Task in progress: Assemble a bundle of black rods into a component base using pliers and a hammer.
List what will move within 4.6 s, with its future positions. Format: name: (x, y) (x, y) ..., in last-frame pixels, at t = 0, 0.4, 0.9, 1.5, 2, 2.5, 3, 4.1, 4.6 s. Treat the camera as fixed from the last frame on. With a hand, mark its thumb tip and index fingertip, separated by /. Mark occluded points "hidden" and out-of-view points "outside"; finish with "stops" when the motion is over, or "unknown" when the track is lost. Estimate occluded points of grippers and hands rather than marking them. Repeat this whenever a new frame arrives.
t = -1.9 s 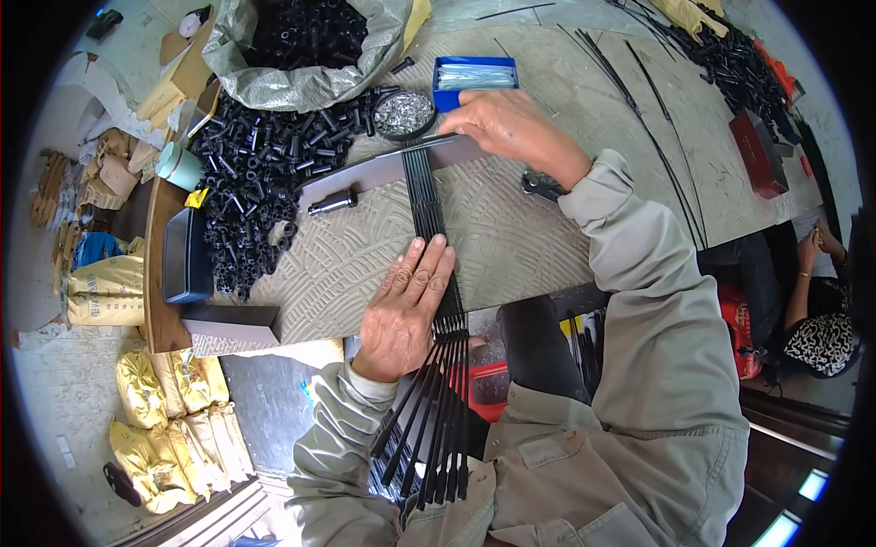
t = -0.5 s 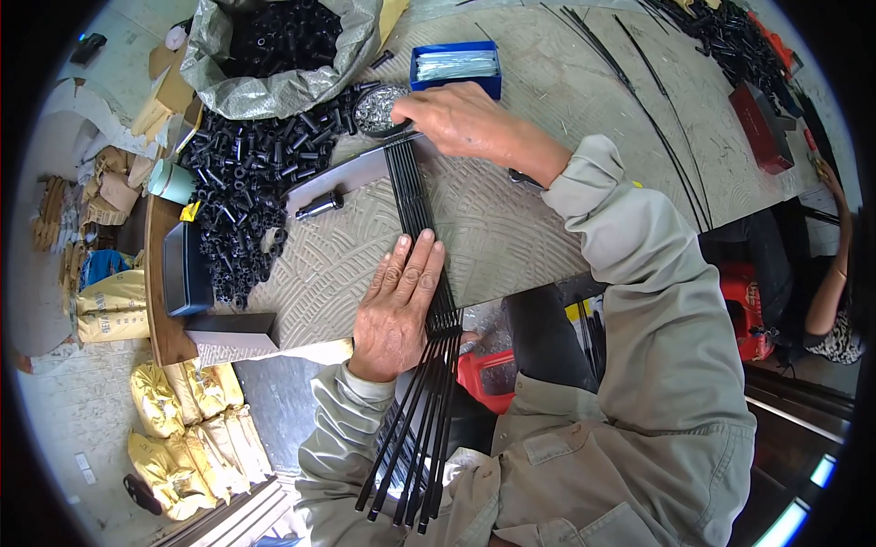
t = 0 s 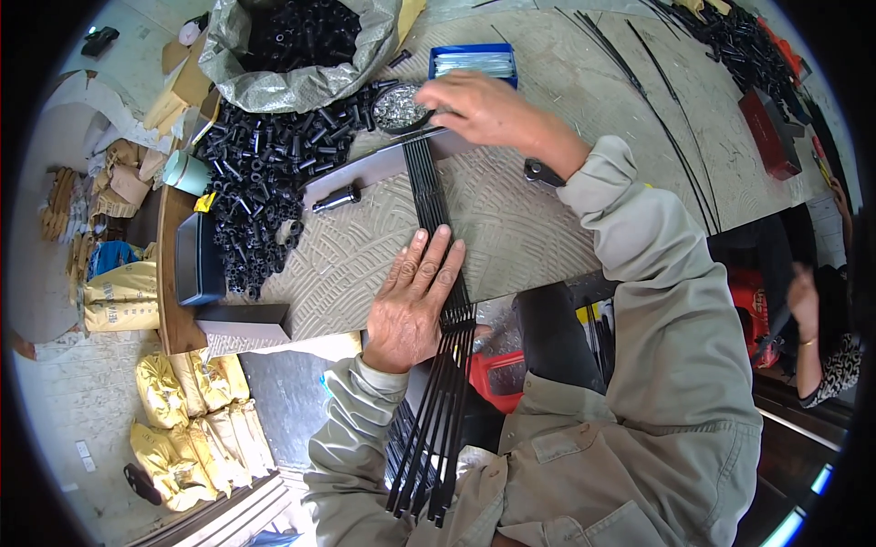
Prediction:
bundle of black rods: (449, 308) (447, 271) (445, 238) (439, 370) (434, 381) (444, 362) (441, 357) (355, 382) (463, 357)
thin silver wire: hidden hidden hidden (498, 386) (454, 353) (476, 374) hidden hidden hidden
left hand: (485, 327)/(458, 244) (477, 312)/(456, 242) (475, 306)/(457, 238) (467, 368)/(453, 266) (451, 350)/(467, 306) (465, 350)/(475, 306) (481, 375)/(458, 312) (389, 388)/(346, 370) (491, 408)/(489, 398)
right hand: (434, 115)/(429, 106) (462, 69)/(465, 68) (488, 46)/(478, 40) (583, 363)/(549, 377) (542, 348)/(485, 370) (547, 348)/(531, 371) (474, 391)/(442, 398) (594, 403)/(576, 383) (489, 426)/(486, 421)

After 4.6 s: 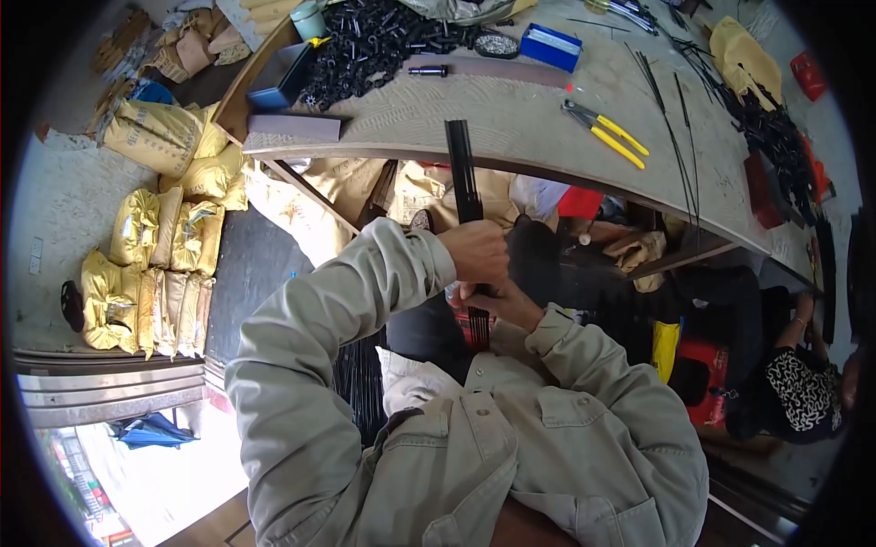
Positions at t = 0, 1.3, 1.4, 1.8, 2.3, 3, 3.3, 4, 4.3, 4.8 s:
bundle of black rods: (469, 226) (460, 255) (465, 251) (469, 254) (465, 262) (499, 294) (504, 295) (506, 297) (506, 296) (497, 294)
long black plastic sleeve (runner): (428, 70) (432, 68) (417, 37) (421, 44) (426, 56) (531, 159) (529, 164) (512, 173) (507, 181) (551, 216)
short black plastic notched hub: hidden hidden hidden (363, 69) (407, 77) (509, 196) (508, 198) (500, 206) (495, 214) (479, 202)
left hand: (475, 281)/(477, 270) (461, 211)/(472, 220) (465, 210)/(476, 220) (469, 206)/(479, 218) (466, 204)/(477, 216) (489, 220)/(501, 226) (500, 235)/(495, 225) (503, 236)/(495, 218) (502, 231)/(492, 220) (485, 226)/(476, 210)
right hand: (462, 310)/(459, 308) (435, 71)/(437, 65) (416, 52)/(416, 48) (368, 67)/(363, 68) (410, 79)/(409, 76) (507, 180)/(498, 177) (504, 179)/(497, 180) (488, 191)/(495, 189) (483, 204)/(494, 196) (540, 192)/(525, 200)

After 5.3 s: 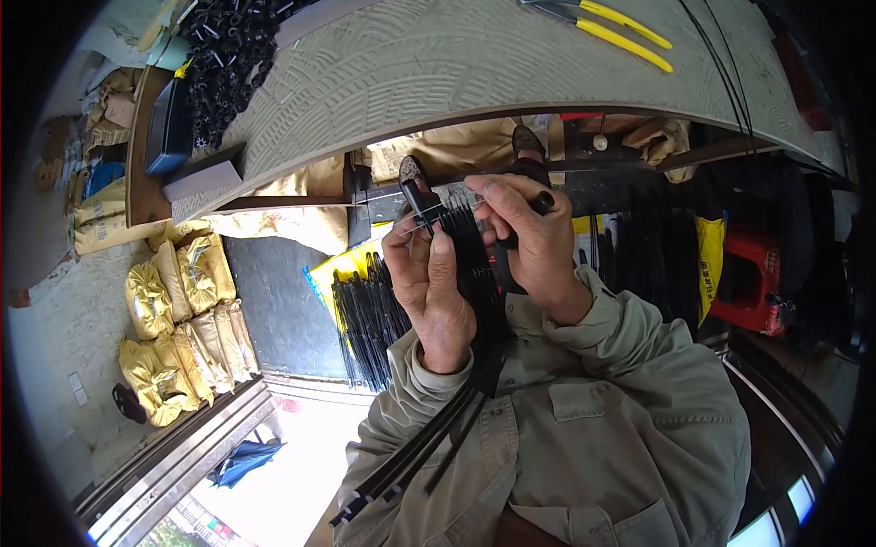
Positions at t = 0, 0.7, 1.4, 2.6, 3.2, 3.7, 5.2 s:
bundle of black rods: (489, 328) (485, 344) (482, 350) (470, 344) (470, 339) stops
long black plastic sleeve (runner): (539, 204) (505, 236) (482, 243) (430, 161) (420, 180) (415, 193) (340, 229)
short black plastic notched hub: (420, 204) (413, 221) (408, 221) (449, 219) (447, 226) (446, 231) (381, 260)
thin silver wire: (452, 212) (445, 217) (444, 224) (438, 234) (434, 234) (431, 235) (398, 237)
thin silver wire: hidden (476, 211) (475, 217) (436, 241) (433, 241) (431, 241) (410, 229)
left hand: (437, 239)/(418, 219) (421, 248)/(408, 232) (406, 255)/(407, 225) (455, 247)/(451, 222) unknown
right hand: (493, 186)/(470, 179) (451, 252)/(454, 246) (445, 259)/(442, 243) (425, 197)/(399, 153) (437, 203)/(383, 149) (433, 219)/(378, 163) (403, 272)/(407, 272)

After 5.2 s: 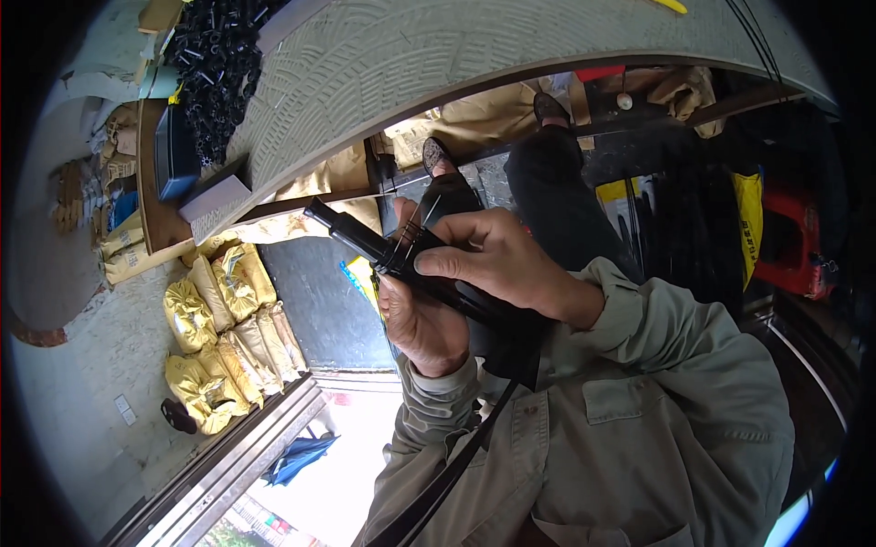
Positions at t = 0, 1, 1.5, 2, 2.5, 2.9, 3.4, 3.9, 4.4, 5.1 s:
bundle of black rods: (500, 328) (348, 357) (365, 361) (365, 347) (363, 341) (365, 350) (368, 370) (369, 389) (427, 326) (423, 366)
long black plastic sleeve (runner): (349, 230) (304, 327) (308, 341) (310, 327) (315, 325) (321, 341) (329, 367) (342, 370) (440, 299) (445, 360)
yellow-handled pliers: (668, 4) (668, 4) (668, 4) (668, 4) (668, 4) (668, 4) (668, 4) (668, 4) (668, 4) (546, 294)
thin silver wire: (413, 230) (370, 319) (364, 324) (376, 312) (378, 315) (383, 330) (389, 350) (402, 344) (484, 308) (479, 370)
thin silver wire: (426, 219) (378, 313) hidden hidden hidden hidden (399, 344) (392, 335) (479, 294) (477, 361)
left hand: (381, 280)/(398, 222) (346, 350)/(324, 328) (353, 362)/(338, 330) (345, 347)/(341, 315) (346, 347)/(346, 308) (343, 368)/(345, 320) (349, 395)/(375, 330) (402, 384)/(391, 336) (491, 307)/(463, 275) (476, 363)/(461, 356)
right hand: (422, 268)/(428, 267) (382, 340)/(377, 323) (378, 342)/(379, 327) (386, 337)/(387, 316) (386, 338)/(383, 319) (392, 342)/(393, 326) (405, 353)/(401, 331) (411, 353)/(392, 304) (612, 45)/outside (579, 255)/(558, 235)

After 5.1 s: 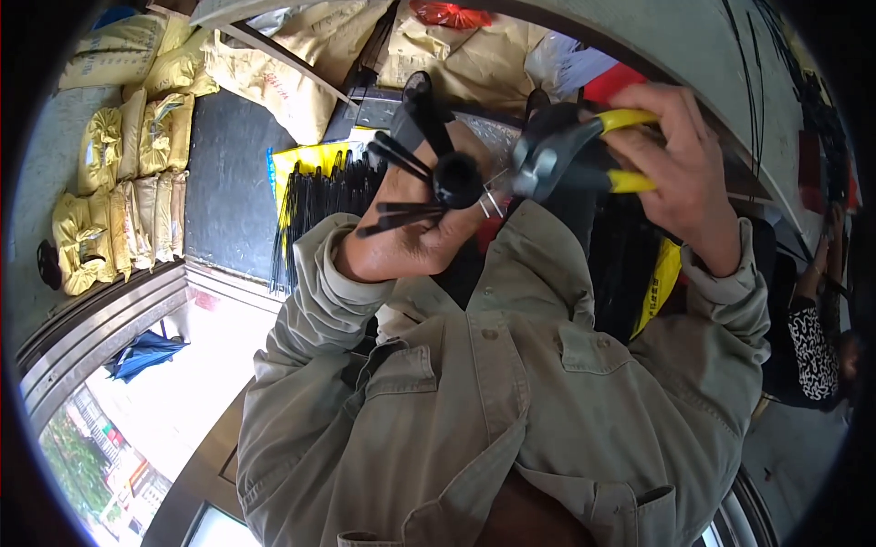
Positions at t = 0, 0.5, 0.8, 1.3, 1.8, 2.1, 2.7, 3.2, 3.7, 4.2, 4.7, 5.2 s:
bundle of black rods: (424, 178) (445, 207) (444, 221) (437, 156) (450, 212) (424, 235) (440, 260) (412, 221) (346, 205) (324, 200) (337, 198) (328, 173)
long black plastic sleeve (runner): (456, 179) (475, 206) (472, 227) (465, 161) (498, 209) (470, 219) (496, 258) (451, 192) (352, 185) (332, 175) (349, 173) (340, 150)
yellow-handled pliers: (586, 153) (581, 179) (605, 138) (573, 170) (594, 240) (570, 222) (585, 261) (562, 188) (520, 150) (519, 136) (512, 90) (492, 114)
thin silver wire: (487, 202) hidden hidden hidden hidden hidden hidden hidden (424, 179) (421, 178) (419, 176) hidden
thin silver wire: (491, 191) hidden hidden hidden hidden hidden hidden hidden (420, 158) stops
left hand: (485, 196)/(481, 177) (489, 224)/(488, 182) (478, 215)/(491, 182) (470, 174)/(473, 141) (493, 218)/(502, 161) (493, 263)/(517, 192) (492, 275)/(524, 206) (505, 246)/(495, 155) (463, 189)/(411, 84) (430, 167)/(356, 78) (445, 165)/(376, 72) (424, 157)/(361, 75)
right hand: (618, 140)/(613, 118) (631, 141)/(607, 108) (608, 84)/(593, 59) (593, 141)/(590, 138) (620, 269)/(595, 237) (590, 260)/(584, 204) (620, 294)/(591, 247) (574, 204)/(574, 171) (528, 166)/(520, 140) (520, 137)/(512, 103) (442, 185)/(452, 133) (441, 159)/(466, 134)

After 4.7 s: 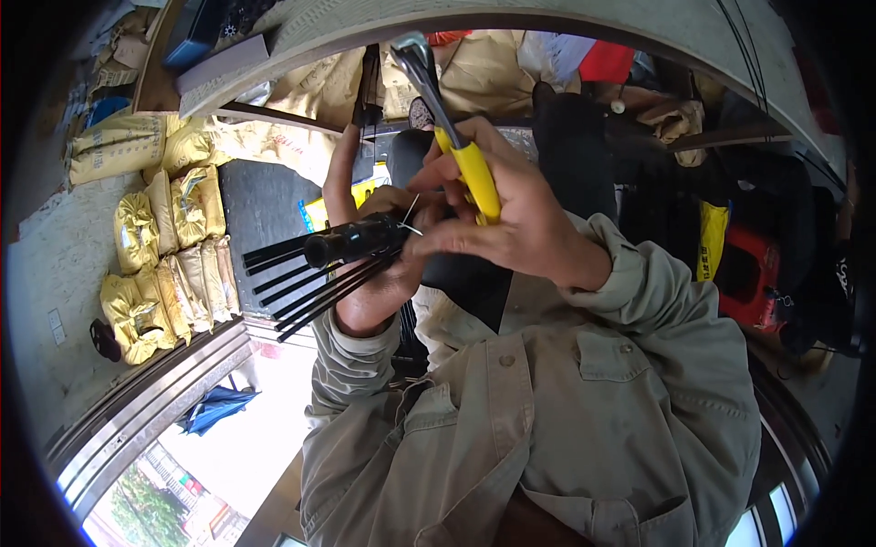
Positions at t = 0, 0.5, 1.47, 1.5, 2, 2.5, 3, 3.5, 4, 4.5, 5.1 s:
bundle of black rods: (342, 267) (328, 247) (332, 248) (331, 253) (328, 262) (338, 275) (340, 230) (302, 180) (304, 213) (301, 214) (361, 177)
long black plastic sleeve (runner): (348, 242) (334, 224) (335, 222) (333, 226) (338, 234) (347, 243) (364, 179) (319, 129) (307, 167) (293, 170) (373, 146)
yellow-handled pliers: (454, 134) (428, 167) (478, 175) (480, 178) (492, 209) (497, 196) (521, 191) (437, 226) (467, 166) (455, 165) outside
left hand: (433, 212)/(346, 141) (414, 208)/(333, 149) (426, 214)/(341, 136) (424, 218)/(343, 137) (444, 283)/(415, 192) (441, 276)/(420, 197) (345, 237)/(411, 163) (298, 177)/(366, 142) (293, 208)/(359, 167) (280, 199)/(359, 153) (357, 160)/(410, 137)
right hand: (430, 235)/(426, 184) (419, 214)/(435, 185) (499, 152)/(484, 136) (506, 157)/(490, 139) (540, 241)/(499, 174) (543, 199)/(517, 166) (555, 225)/(549, 199) (470, 252)/(468, 261) (502, 195)/(490, 159) (475, 168)/(476, 145) outside

